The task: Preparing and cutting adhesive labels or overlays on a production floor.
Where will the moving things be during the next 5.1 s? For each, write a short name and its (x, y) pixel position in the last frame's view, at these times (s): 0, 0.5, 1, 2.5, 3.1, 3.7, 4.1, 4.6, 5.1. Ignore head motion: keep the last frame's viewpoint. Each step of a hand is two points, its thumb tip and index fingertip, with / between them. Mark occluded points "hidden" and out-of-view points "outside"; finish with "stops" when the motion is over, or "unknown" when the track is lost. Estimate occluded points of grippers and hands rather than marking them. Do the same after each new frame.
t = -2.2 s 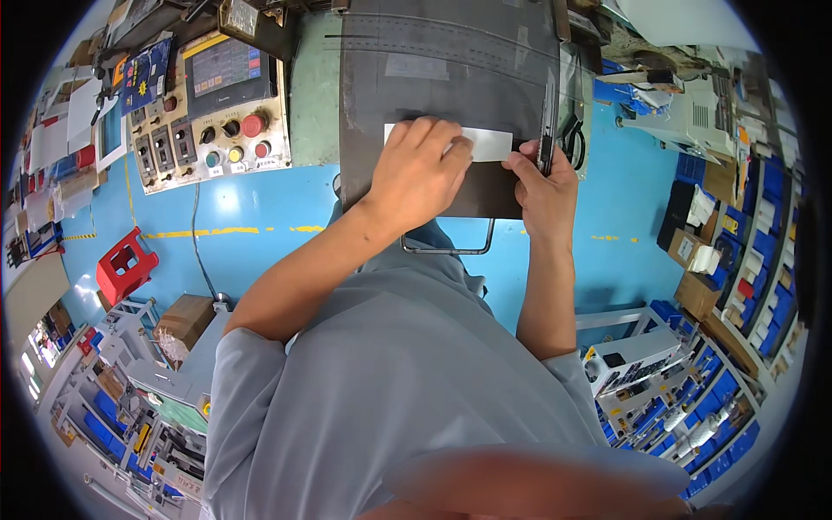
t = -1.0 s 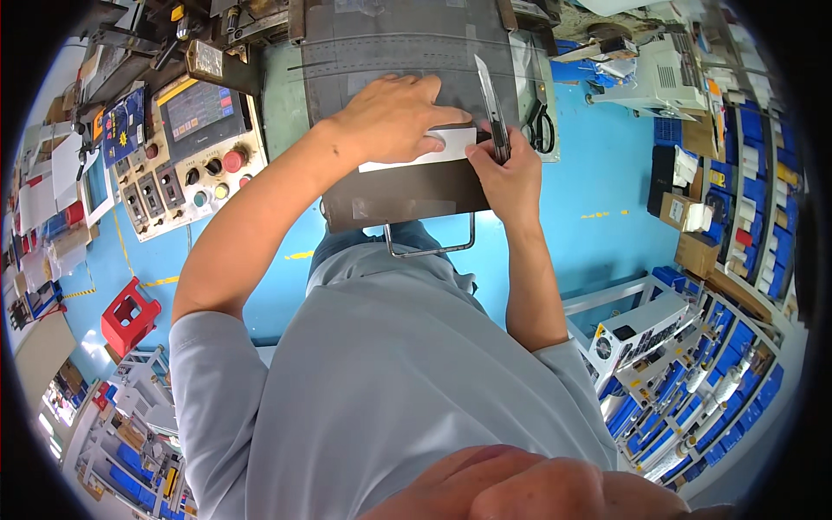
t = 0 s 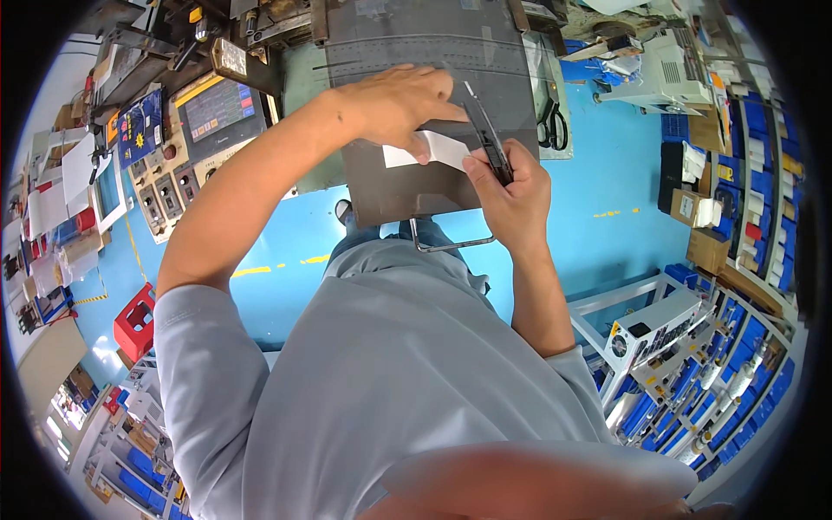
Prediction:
utility knife: (487, 135) (503, 129) (505, 109) (567, 125) (443, 322) (450, 276) (441, 285) (435, 284) (430, 278)
clear plastic ruler: (429, 55) (429, 55) (429, 55) (433, 51) (359, 225) (388, 204) (387, 194) stops
left hand: (419, 152)/(460, 119) (386, 152)/(432, 116) unknown
right hand: (473, 159)/(481, 163) (482, 155)/(492, 160) (497, 138)/(502, 145) (530, 134)/(532, 129) (407, 309)/(423, 307) (420, 271)/(421, 270) (413, 277)/(417, 275) (406, 277)/(412, 274) (401, 271)/(404, 270)

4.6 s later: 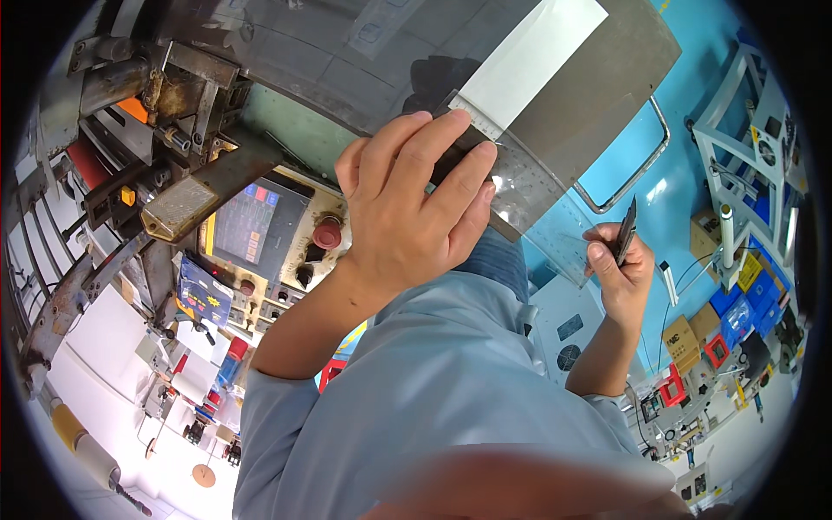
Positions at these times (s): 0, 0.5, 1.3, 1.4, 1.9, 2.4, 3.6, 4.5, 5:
utility knife: (625, 233) (616, 227) (611, 232) (611, 233) (613, 233) (622, 237) (611, 234) (613, 238) (693, 156)
clear plastic ruler: (514, 181) (500, 183) (494, 182) (495, 183) (495, 184) (502, 182) (493, 186) (497, 186) (591, 97)
left hand: (478, 184)/(485, 150) (473, 182)/(482, 151) (463, 179)/(476, 147) (465, 179)/(475, 148) (464, 181)/(472, 148) (474, 186)/(482, 155) (469, 184)/(476, 154) (470, 184)/(476, 148) (544, 96)/(563, 46)
right hand: (590, 245)/(591, 233) (581, 240)/(581, 235) (577, 245)/(579, 236) (576, 246)/(579, 237) (578, 245)/(580, 239) (584, 247)/(586, 239) (576, 244)/(579, 239) (580, 247)/(584, 239) (663, 164)/(658, 158)

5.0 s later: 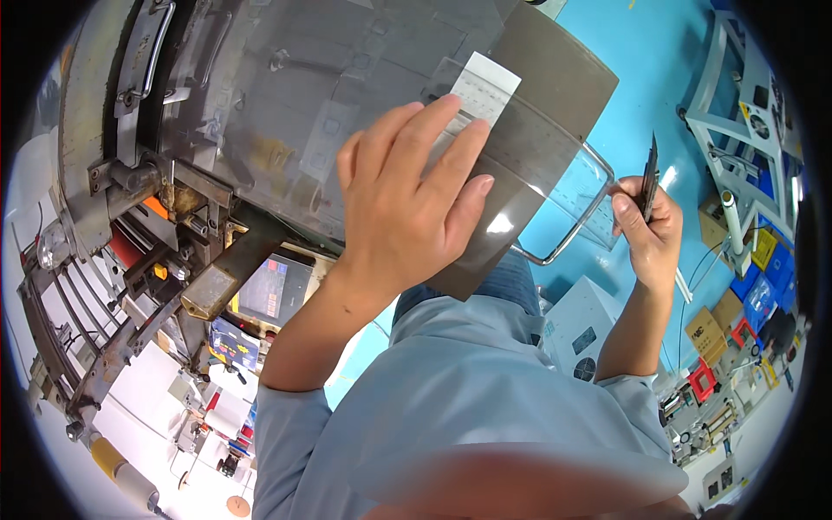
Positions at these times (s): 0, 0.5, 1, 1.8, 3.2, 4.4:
utility knife: (649, 182) (656, 179) (654, 183) (646, 180) (606, 85) (569, 76)
clear plastic ruler: (530, 153) (540, 142) (539, 144) (533, 146) (516, 210) (527, 166)
left hand: (471, 176)/(478, 129) (488, 153)/(497, 105) (484, 149)/(495, 98) (481, 147)/(491, 101) (473, 215)/(483, 204) (482, 128)/(474, 125)
right hand: (615, 199)/(612, 192) (625, 195)/(621, 186) (620, 198)/(619, 190) (614, 195)/(614, 190) (585, 131)/(576, 123) (594, 97)/(593, 71)

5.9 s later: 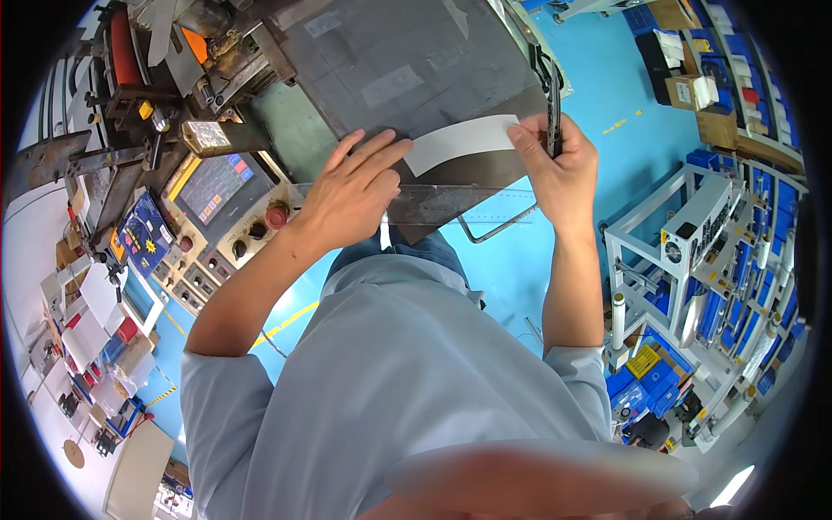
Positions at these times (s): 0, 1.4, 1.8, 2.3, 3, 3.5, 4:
utility knife: (554, 114) (540, 89) (525, 95) (551, 85) (523, 88) (524, 89) (511, 87)
right hand: (515, 128)/(523, 135) (517, 105)/(526, 112) (478, 130)/(494, 139) (516, 104)/(525, 118) (503, 109)/(513, 120) (503, 110)/(513, 121) (494, 111)/(515, 120)

